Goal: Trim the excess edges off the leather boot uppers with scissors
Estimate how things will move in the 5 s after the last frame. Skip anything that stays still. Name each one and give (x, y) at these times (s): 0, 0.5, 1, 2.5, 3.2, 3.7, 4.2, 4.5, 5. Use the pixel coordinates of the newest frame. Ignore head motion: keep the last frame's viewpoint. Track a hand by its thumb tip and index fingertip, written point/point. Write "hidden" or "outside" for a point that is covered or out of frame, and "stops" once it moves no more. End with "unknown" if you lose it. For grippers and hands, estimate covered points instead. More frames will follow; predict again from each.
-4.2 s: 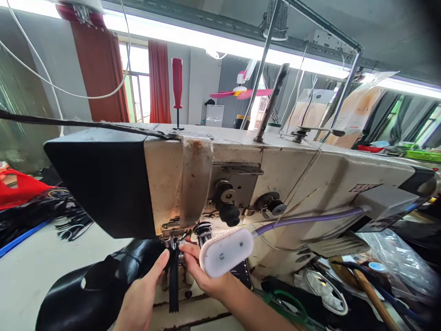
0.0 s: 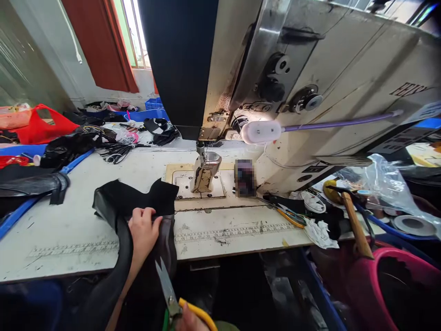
scissors with green and yellow handles: (176, 310) (195, 286) (209, 313) (205, 305) (203, 295) (203, 311) (197, 301) (194, 295) (191, 291)
black and brown leather boot upper: (134, 230) (112, 240) (122, 241) (125, 249) (123, 252) stops
left hand: (159, 213)/(153, 213) (148, 235)/(158, 227) (178, 242)/(192, 241) (187, 270)/(187, 281) (182, 287)/(183, 301) (180, 260)/(181, 268) (183, 264)/(183, 273) (181, 267)/(181, 276) (179, 245)/(180, 252)
right hand: (183, 292)/outside (202, 270)/(191, 317) (221, 293)/outside (216, 288)/outside (210, 281)/outside (212, 298)/outside unknown

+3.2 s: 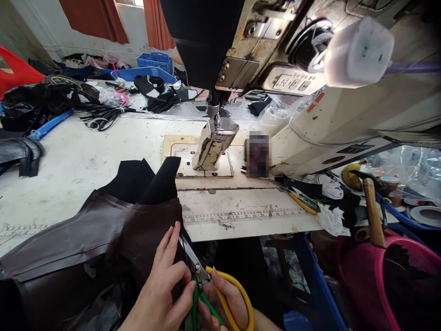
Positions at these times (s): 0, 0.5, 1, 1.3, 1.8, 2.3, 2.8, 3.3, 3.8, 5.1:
scissors with green and yellow handles: (205, 279) (204, 292) (198, 283) (195, 278) (191, 275) (193, 266) (195, 257) (226, 272) (210, 277) (211, 274)
black and brown leather boot upper: (110, 239) (110, 238) (112, 242) (113, 241) (110, 240) (116, 242) (119, 242) (128, 234) (126, 223) (121, 226)
left hand: (183, 277)/(184, 290) (180, 246)/(181, 255) (183, 251)/(184, 260) (181, 253)/(182, 263) (179, 230)/(180, 238) (185, 230)/(185, 239) (186, 237)/(186, 248) (154, 276)/(153, 284) (173, 230)/(180, 227) (171, 247)/(173, 250)
right hand: (213, 266)/(208, 320) (214, 282)/outside unknown

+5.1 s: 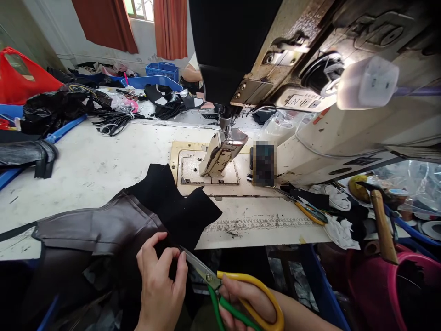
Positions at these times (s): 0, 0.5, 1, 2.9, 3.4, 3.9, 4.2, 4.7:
scissors with green and yellow handles: (218, 283) (206, 278) (197, 280) hidden (191, 298) (193, 296) (191, 294) (189, 302)
black and brown leather boot upper: (131, 230) (129, 233) (132, 232) hidden (143, 241) (137, 251) stops
left hand: (179, 254)/(181, 257) (180, 265)/(183, 272) (179, 273)/(183, 284) unknown
right hand: (217, 267)/(229, 326) (211, 263)/(220, 322) (201, 257)/(197, 321) unknown

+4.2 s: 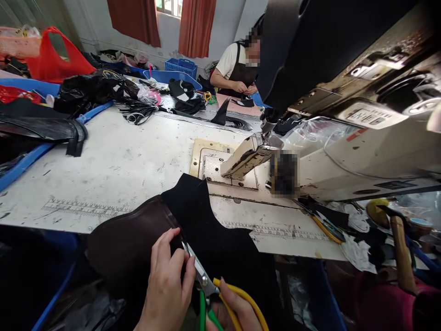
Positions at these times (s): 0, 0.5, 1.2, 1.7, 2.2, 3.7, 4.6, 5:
scissors with green and yellow handles: (210, 290) (210, 297) (211, 289) (211, 288) (207, 279) (188, 254) (210, 239) (263, 263)
black and brown leather boot upper: (162, 239) (162, 238) (162, 235) (164, 233) (163, 232) (158, 230) (164, 251) (170, 269)
left hand: (188, 255)/(189, 265) (189, 263)/(190, 274) (188, 261)/(187, 273) (188, 260)/(187, 272) (188, 261)/(188, 272) (176, 240)/(175, 254) (158, 228)/(153, 204) (162, 214)/(161, 219)
right hand: (220, 271)/outside (224, 281)/(197, 330) (221, 270)/outside (222, 270)/outside (218, 259)/(213, 326) (195, 241)/(182, 287) (217, 216)/(205, 248) (263, 232)/(255, 281)

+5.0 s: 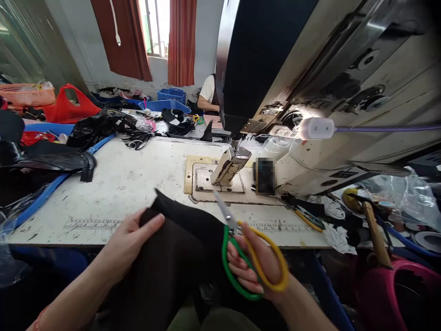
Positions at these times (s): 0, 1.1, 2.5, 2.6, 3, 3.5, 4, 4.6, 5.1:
scissors with green and yellow handles: (240, 241) (217, 243) (210, 276) (210, 272) (209, 265) (205, 264) (197, 264) (197, 269) (193, 265)
black and brown leather boot upper: (172, 253) (168, 204) (178, 192) stops
left hand: (164, 212)/(163, 219) (172, 227)/(180, 211) (163, 239)/(171, 240) (164, 241)/(171, 242) (164, 240)/(171, 239) (164, 240)/(171, 237) (164, 239)/(171, 233) (164, 249)/(169, 242) (165, 252)/(171, 246)
right hand: (238, 219)/(235, 255) (193, 256)/(204, 240) (210, 264)/(217, 312) (210, 260)/(221, 303) (209, 256)/(222, 292) (206, 254)/(220, 290) (201, 253)/(211, 291) (190, 273)/(205, 293) (187, 265)/(202, 297)

